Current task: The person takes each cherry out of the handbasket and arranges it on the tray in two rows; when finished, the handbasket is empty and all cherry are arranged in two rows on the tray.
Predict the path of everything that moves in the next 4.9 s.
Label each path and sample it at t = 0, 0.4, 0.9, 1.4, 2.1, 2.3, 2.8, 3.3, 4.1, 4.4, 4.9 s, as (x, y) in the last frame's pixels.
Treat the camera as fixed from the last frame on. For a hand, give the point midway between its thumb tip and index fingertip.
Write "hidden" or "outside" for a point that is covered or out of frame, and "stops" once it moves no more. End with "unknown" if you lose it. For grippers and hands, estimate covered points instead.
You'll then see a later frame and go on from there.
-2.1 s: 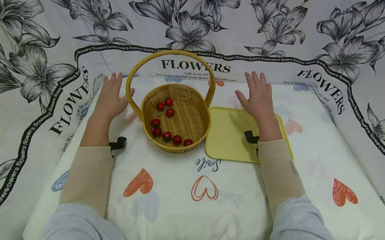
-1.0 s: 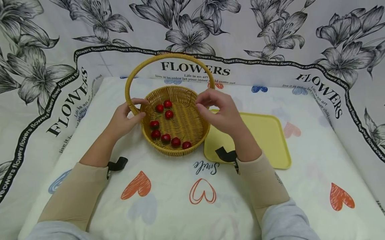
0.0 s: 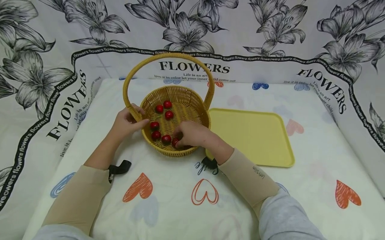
red cherry: (175, 142) (172, 137) (176, 122) (204, 106) (224, 95) (221, 97) (214, 108) (213, 111) stops
right hand: (170, 144) (166, 139) (171, 124) (198, 107) (221, 96) (217, 98) (210, 107) (209, 110) (216, 94) (207, 102) (181, 129)

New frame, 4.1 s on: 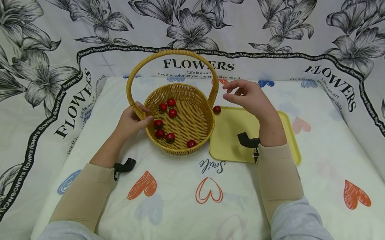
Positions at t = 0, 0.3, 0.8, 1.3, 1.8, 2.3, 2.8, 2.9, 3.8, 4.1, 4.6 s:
red cherry: (191, 144) (191, 144) (191, 144) (191, 144) (188, 141) (190, 126) (220, 108) (230, 104) (243, 97) (237, 104) (233, 110)
right hand: (220, 92) (211, 100) (185, 128) (181, 143) (181, 143) (182, 128) (214, 110) (224, 105) (239, 96) (232, 103) (229, 110)

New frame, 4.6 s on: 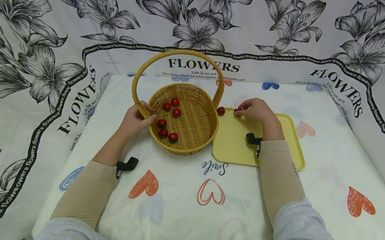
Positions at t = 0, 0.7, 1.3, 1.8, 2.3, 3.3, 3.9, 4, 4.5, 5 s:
red cherry: (173, 137) (173, 137) (173, 137) (173, 137) (176, 141) (176, 135) (202, 115) (209, 111) (240, 97) (257, 99)
right hand: (233, 111) (231, 99) (194, 114) (169, 134) (170, 142) (172, 137) (199, 117) (206, 113) (237, 98) (254, 100)

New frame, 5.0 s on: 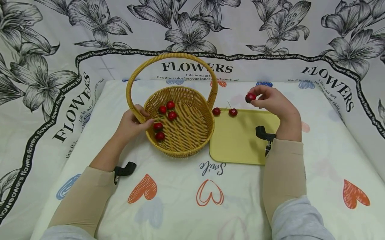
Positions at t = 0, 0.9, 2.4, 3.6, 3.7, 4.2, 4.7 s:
red cherry: (250, 98) (250, 113) stops
red cherry: (160, 137) (160, 137) (160, 137) (161, 142) (165, 144) (167, 143) (176, 128)
right hand: (247, 99) (246, 110) (194, 111) (159, 142) (159, 144) (163, 145) (173, 131)

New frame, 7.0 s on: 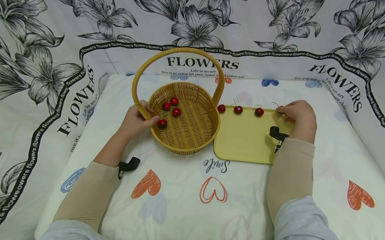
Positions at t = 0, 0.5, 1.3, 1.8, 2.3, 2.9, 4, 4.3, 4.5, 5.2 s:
red cherry: (162, 123) (162, 123) (162, 123) (162, 123) (162, 123) (162, 123) (162, 126) (163, 127) (162, 126) (190, 117)
right hand: (277, 112) (283, 115) (269, 90) (242, 88) (217, 99) (182, 115) (158, 130) (157, 130) (157, 128) (186, 119)

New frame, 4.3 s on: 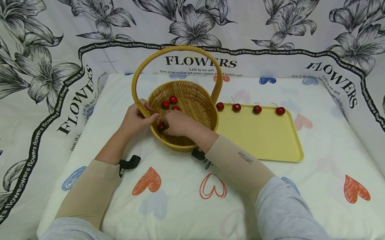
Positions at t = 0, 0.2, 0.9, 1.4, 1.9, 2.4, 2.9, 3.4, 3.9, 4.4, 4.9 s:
red cherry: (162, 125) (162, 124) (189, 115) (216, 105) (229, 105) (221, 114) (222, 116) (222, 116) (222, 116) hidden hidden
right hand: (156, 128) (157, 126) (185, 117) (211, 108) (225, 107) (218, 116) (219, 115) (215, 109) (187, 98) (168, 103) (170, 110)

